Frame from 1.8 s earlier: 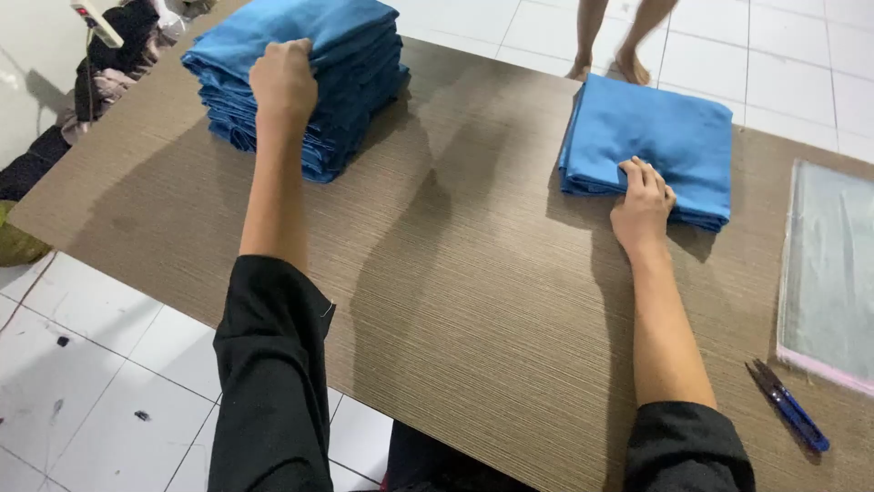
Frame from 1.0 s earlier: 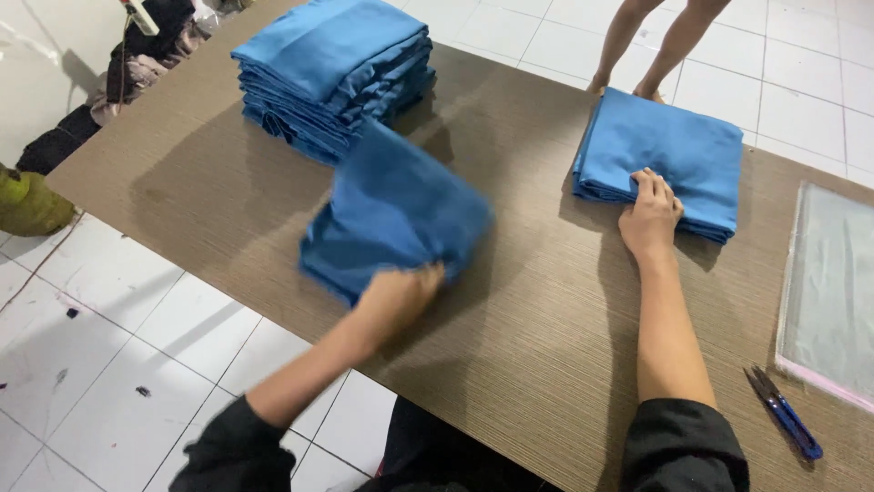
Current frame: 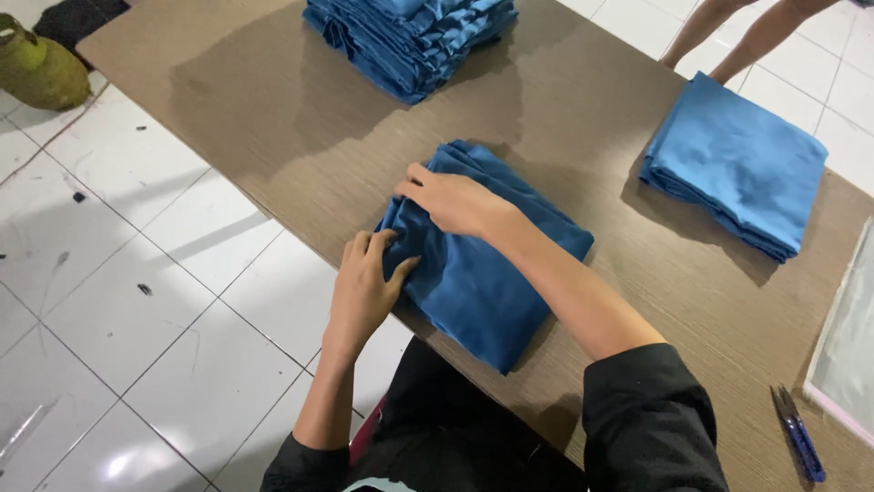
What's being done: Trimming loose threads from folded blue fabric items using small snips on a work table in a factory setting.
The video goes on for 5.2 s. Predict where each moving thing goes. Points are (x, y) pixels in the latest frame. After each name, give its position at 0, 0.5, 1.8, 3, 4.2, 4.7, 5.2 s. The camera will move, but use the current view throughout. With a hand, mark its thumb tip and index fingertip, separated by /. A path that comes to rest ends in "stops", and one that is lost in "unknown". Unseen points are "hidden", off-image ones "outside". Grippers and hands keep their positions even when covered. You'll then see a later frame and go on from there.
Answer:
blue fabric piece: (481, 262) (473, 266) (464, 203) (587, 272) (692, 331) (674, 326) (671, 320)
blue-handled thread snips: (798, 433) (798, 433) (798, 433) (789, 429) (599, 268) (567, 267) (718, 416)
left hand: (416, 260)/(395, 237) (376, 220)/(373, 213) (522, 250)/(489, 204) (532, 317)/(544, 313) (494, 296)/(494, 285) (488, 288)/(494, 278) (509, 290)/(502, 260)
right hand: (437, 199)/(405, 193) (469, 201)/(456, 206) (551, 123)/(543, 123) (775, 433)/(779, 412) (583, 258)/(575, 260) (551, 266)/(550, 249) (699, 412)/(667, 401)

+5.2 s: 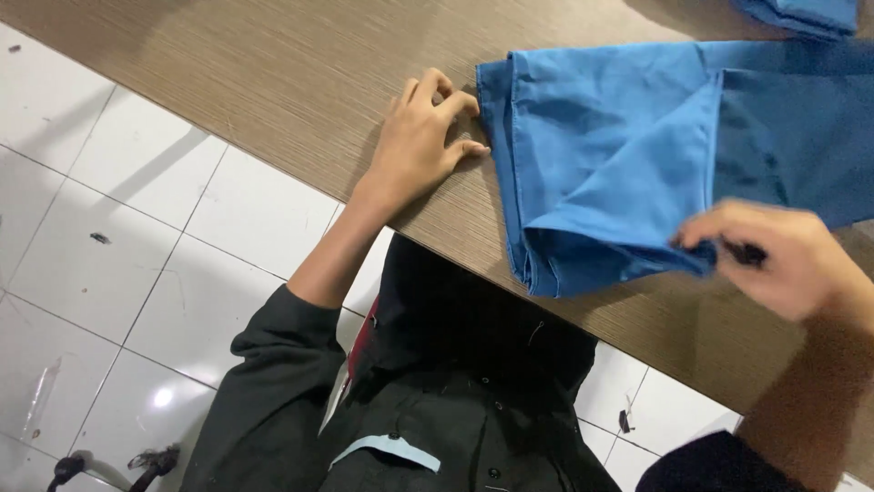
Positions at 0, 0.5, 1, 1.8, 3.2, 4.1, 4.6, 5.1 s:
blue fabric piece: (690, 150) (701, 151) (707, 139) (734, 148) (743, 139) (747, 160) (734, 147) (742, 134)
blue-handled thread snips: (744, 253) (546, 167) (552, 144) (622, 96) (631, 86) (694, 38) (684, 34) (666, 30)
left hand: (487, 153)/(473, 115) (469, 108)/(464, 114) (473, 82)/(470, 97) (514, 106)/(519, 109) (567, 70)/(563, 62) (530, 117)/(536, 56) (561, 50)/(565, 30) (547, 10)/(552, 20)
right hand: (721, 252)/(684, 247) (539, 163)/(516, 140) (524, 143)/(539, 143) (578, 103)/(584, 75) (577, 94)/(582, 93) (587, 79)/(596, 56) (569, 71)/(576, 40) (567, 88)/(575, 53)

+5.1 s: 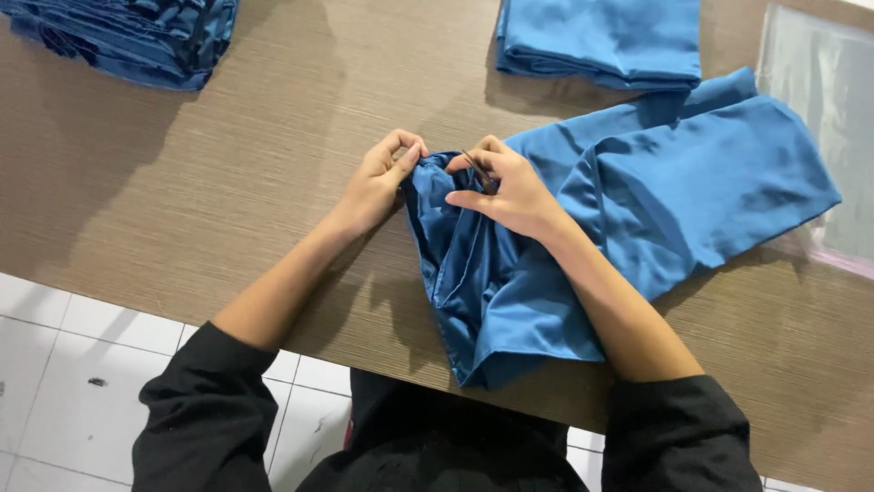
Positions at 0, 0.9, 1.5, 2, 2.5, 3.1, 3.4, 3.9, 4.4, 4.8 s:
blue-handled thread snips: (482, 175) (479, 185) (471, 186) (460, 181) (455, 181) (455, 174) (468, 180) (441, 211) (492, 170) (499, 162)
left hand: (414, 138)/(423, 143) (432, 180)/(437, 184) (428, 174)/(442, 172) (432, 173)/(444, 176) (426, 173)/(439, 180) (414, 167)/(430, 172) (205, 56)/(226, 60) (239, 106)/(243, 76) (424, 196)/(432, 146) (438, 210)/(432, 191)
right hand: (451, 197)/(451, 165) (450, 212)/(447, 174) (461, 192)/(475, 197) (458, 184)/(473, 198) (452, 186)/(465, 194) (450, 180)/(462, 186) (450, 196)/(467, 185) (434, 215)/(444, 192) (480, 179)/(463, 180) (485, 177)/(473, 183)

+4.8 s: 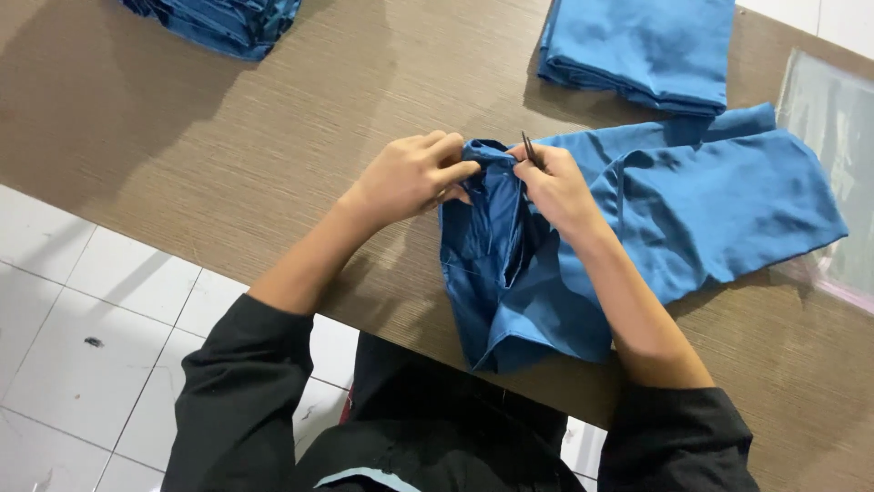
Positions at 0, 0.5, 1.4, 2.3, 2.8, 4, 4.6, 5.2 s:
blue fabric piece: (631, 219) (633, 217) (641, 212) (642, 222) stops
blue-handled thread snips: (533, 156) (523, 165) (511, 181) (505, 196) (494, 197) (484, 174) (485, 176) (493, 181)
left hand: (471, 193)/(468, 173) (476, 189)/(474, 185) (469, 197)/(466, 195) (460, 187)/(470, 172) (469, 177)/(465, 181) (456, 166)/(479, 162) (456, 142)/(461, 139) (446, 200)/(441, 191)
right hand: (517, 169)/(505, 173) (522, 165)/(514, 148) (516, 196)/(507, 170) (510, 209)/(505, 178) (485, 211)/(477, 189) (485, 189)/(486, 174) (483, 189)/(488, 175) (494, 193)/(496, 172)

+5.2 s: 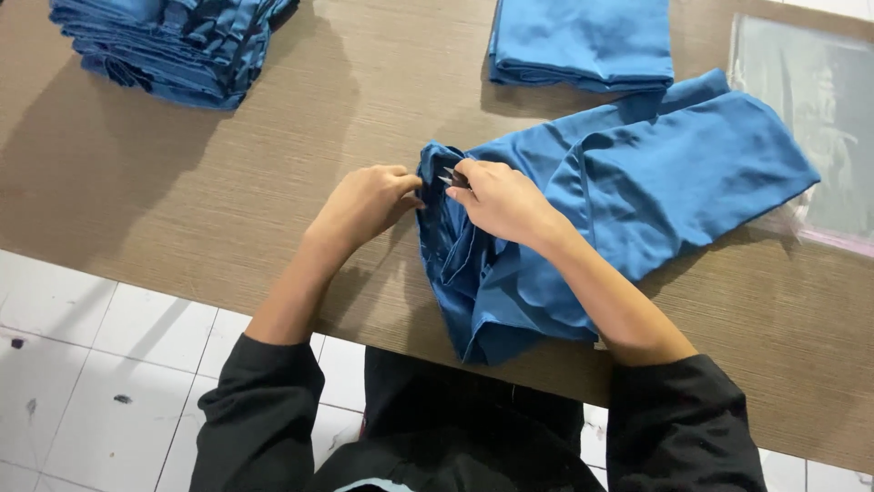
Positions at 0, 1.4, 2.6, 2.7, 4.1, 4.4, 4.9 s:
blue fabric piece: (601, 198) (603, 198) (579, 198) (578, 197) (591, 194) (595, 198) (596, 202)
blue-handled thread snips: (455, 179) (444, 199) (500, 273) (522, 268) (533, 294) (536, 292) (528, 285)
left hand: (416, 205)/(410, 196) (430, 202)/(421, 201) (226, 259)/(174, 232) (281, 248)/(254, 222) (483, 271)/(485, 274) (489, 273)/(494, 274) (496, 273)/(491, 273)
right hand: (455, 190)/(458, 171) (461, 202)/(460, 195) (502, 279)/(486, 275) (522, 279)/(503, 272) (558, 293)/(528, 284) (552, 294)/(528, 285) (531, 305)/(520, 281)

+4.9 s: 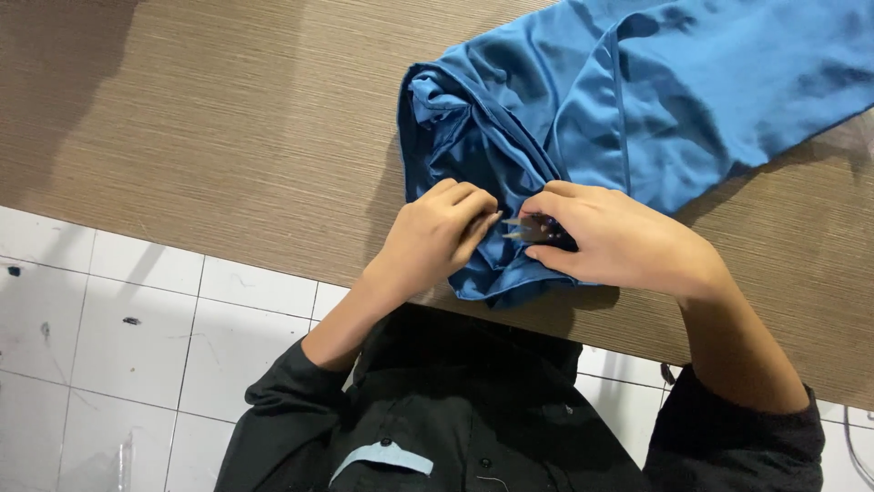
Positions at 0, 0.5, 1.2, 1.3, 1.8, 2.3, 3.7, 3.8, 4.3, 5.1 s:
blue fabric piece: (628, 123) (634, 124) (638, 126) (638, 125) (635, 123) (610, 116) (594, 119) (594, 118) (605, 122) (610, 116)
blue-handled thread snips: (533, 230) (522, 225) (510, 222) (509, 221) (515, 203) (503, 219) (410, 211) (416, 203) (415, 159) (401, 170)
left hand: (494, 216)/(488, 215) (490, 210)/(480, 214) (494, 213)/(481, 217) (493, 213)/(480, 218) (121, 199)/(137, 187) (400, 217)/(399, 193) (347, 192)/(347, 188) (326, 171)/(311, 133) (388, 172)/(382, 169) (372, 175)/(371, 174)
right hand: (534, 253)/(523, 223) (524, 243)/(542, 231) (523, 236)/(535, 234) (523, 234)/(536, 232) (517, 225)/(529, 213) (504, 240)/(500, 208) (419, 223)/(423, 207) (426, 215)/(427, 193) (432, 171)/(440, 153) (412, 172)/(417, 167)

